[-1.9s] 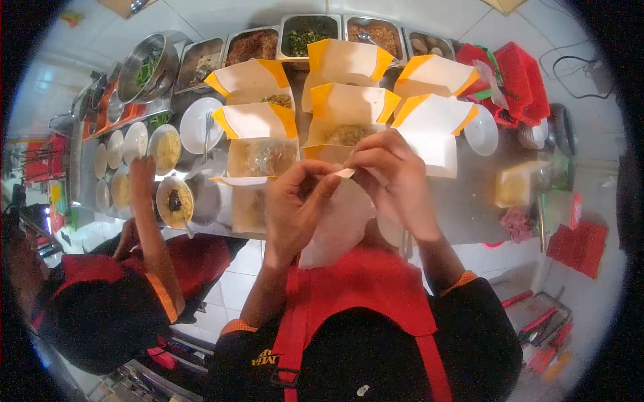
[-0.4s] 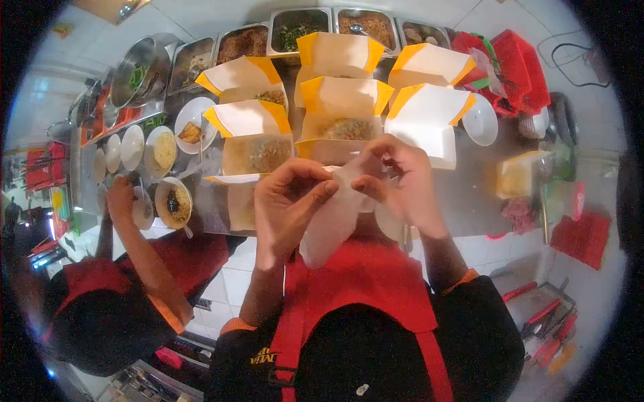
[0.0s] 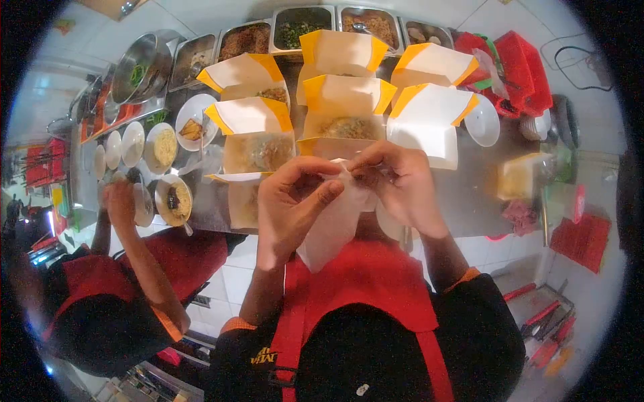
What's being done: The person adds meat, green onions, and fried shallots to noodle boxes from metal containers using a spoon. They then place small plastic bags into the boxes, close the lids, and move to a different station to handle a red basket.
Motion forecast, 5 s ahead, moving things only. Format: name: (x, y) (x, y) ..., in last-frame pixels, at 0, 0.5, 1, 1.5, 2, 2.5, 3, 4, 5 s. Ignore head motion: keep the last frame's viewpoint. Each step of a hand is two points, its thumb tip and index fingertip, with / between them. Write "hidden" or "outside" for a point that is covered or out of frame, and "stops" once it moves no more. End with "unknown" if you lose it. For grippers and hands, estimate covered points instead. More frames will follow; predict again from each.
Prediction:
clear plastic sheets: (332, 221) (332, 222) (333, 222) (329, 205) (310, 196) (355, 195) (285, 171) (258, 182) (289, 166)
clear plastic sheet: hidden hidden hidden hidden (383, 194) (395, 201) (451, 166) (298, 42) (330, 70)
yellow and white noodle box: (344, 118) (344, 118) (344, 118) (344, 118) (344, 118) (344, 118) (344, 118) (349, 134) (351, 127)
left hand: (337, 182)/(334, 167) (341, 182)/(338, 175) (332, 183)/(328, 173) (229, 154)/(220, 147) (271, 149)/(272, 134) (362, 156)/(357, 151) (268, 86)/(266, 63) (338, 146)/(333, 121) (321, 104)/(301, 99)
right hand: (357, 169)/(356, 167) (354, 176)/(357, 165) (362, 179)/(367, 161) (409, 148)/(416, 133) (414, 144)/(420, 142) (399, 155)/(408, 152) (505, 121)/(507, 116) outside (341, 43)/(343, 45)

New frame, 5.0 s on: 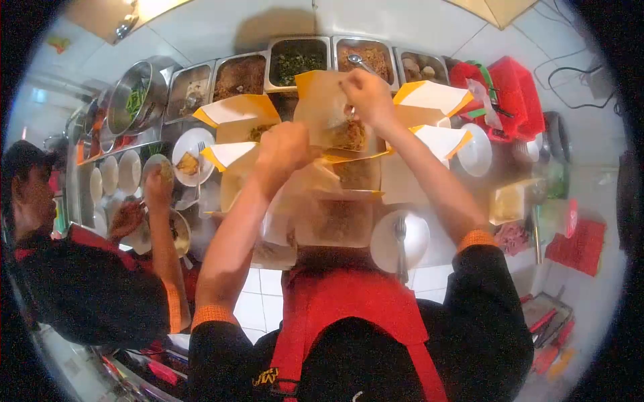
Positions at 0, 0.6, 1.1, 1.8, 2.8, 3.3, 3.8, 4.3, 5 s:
clear plastic sheets: (287, 211) (289, 206) (276, 221) (275, 212) (300, 206) (303, 234) (303, 226) (297, 224) (278, 232)
clear plastic sheet: (327, 113) (342, 122) (335, 123) (318, 120) (329, 116) stops
yellow and white noodle box: (347, 169) (350, 167) (342, 176) (332, 163) (311, 156) stops
left hand: (318, 149)/(298, 142) (315, 152)/(299, 143) (319, 165)/(302, 155) (307, 141)/(292, 132) (296, 161)/(283, 153) (296, 217)/(298, 209) (304, 217)/(302, 198) (289, 196)/(293, 192) (293, 205)/(293, 177)
right hand: (338, 86)/(340, 86) (368, 110)/(373, 116) (354, 106)/(361, 103) (320, 121)/(313, 107) (326, 154)/(330, 156) (368, 132)/(363, 131) (399, 116)/(389, 115) (406, 123)/(406, 118) (327, 177)/(325, 156)

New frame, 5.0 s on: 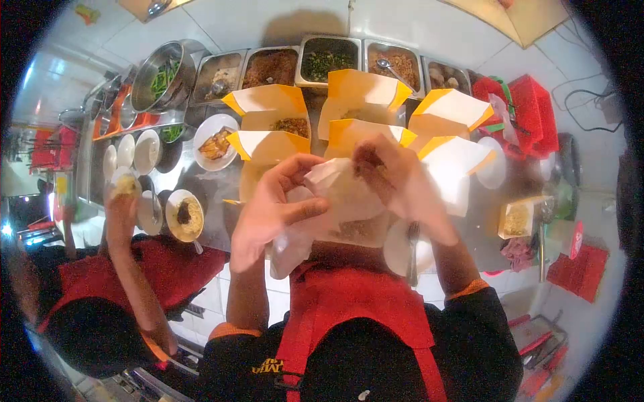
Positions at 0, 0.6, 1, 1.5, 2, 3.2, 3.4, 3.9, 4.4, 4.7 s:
clear plastic sheets: (307, 219) (289, 238) (275, 206) (290, 232) (305, 232) (306, 229) (307, 230) (273, 207) (388, 283) (418, 297)
clear plastic sheet: hidden (350, 179) (352, 167) (265, 136) (264, 138) (269, 141) (267, 143) hidden hidden hidden
yellow and white noodle box: (266, 157) (266, 157) (266, 157) (261, 185) (255, 188) (265, 185) (268, 185) (277, 161) stops
left hand: (326, 193)/(326, 166) (320, 194)/(320, 173) (284, 144)/(274, 111) (273, 190)/(273, 176) (273, 190)/(272, 177) (276, 189)/(273, 173) (278, 188)/(274, 172) (257, 180)/(242, 165) (395, 299)/(401, 277) (402, 327)/(413, 300)
right hand: (359, 170)/(360, 150) (366, 149)/(366, 149) (378, 121)/(377, 125) (264, 105)/(269, 105) (259, 131)/(249, 124) (259, 152)/(257, 146) (259, 151)/(252, 142) (290, 145)/(282, 111) (396, 296)/(398, 280) (429, 311)/(437, 298)

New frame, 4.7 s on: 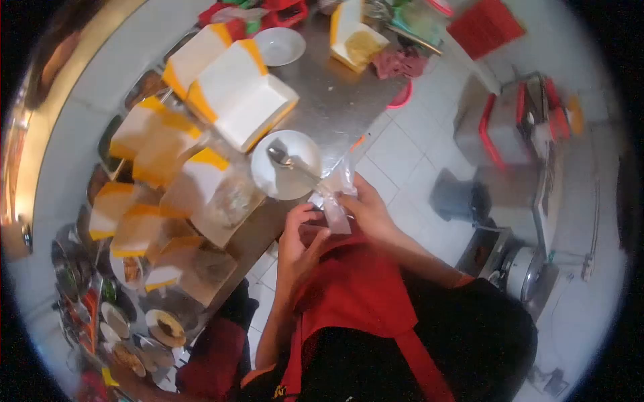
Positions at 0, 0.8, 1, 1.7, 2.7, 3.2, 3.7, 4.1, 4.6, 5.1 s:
clear plastic sheets: (337, 191) (343, 95) stops
left hand: (333, 231)/(314, 202) (397, 134)/(387, 126) (394, 146)/(382, 147) (391, 123)/(386, 127) (410, 73)/(406, 68) (398, 75)/(394, 67) (414, 78)/(410, 78) stops
right hand: (341, 192)/(335, 174) (413, 145)/(411, 142) (417, 148)/(415, 145) (409, 76)/(413, 68) (422, 68)/(418, 63) (414, 63)/(412, 63) (407, 61)/(406, 58) (409, 62)/(410, 61) (406, 60)/(406, 58) (409, 64)/(408, 63)

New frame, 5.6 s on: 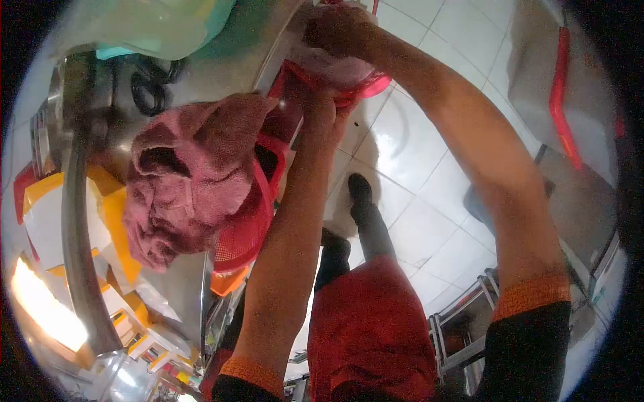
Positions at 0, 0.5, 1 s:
right hand: (329, 41)/(328, 37) (313, 42)/(313, 37) (311, 31)/(311, 24)

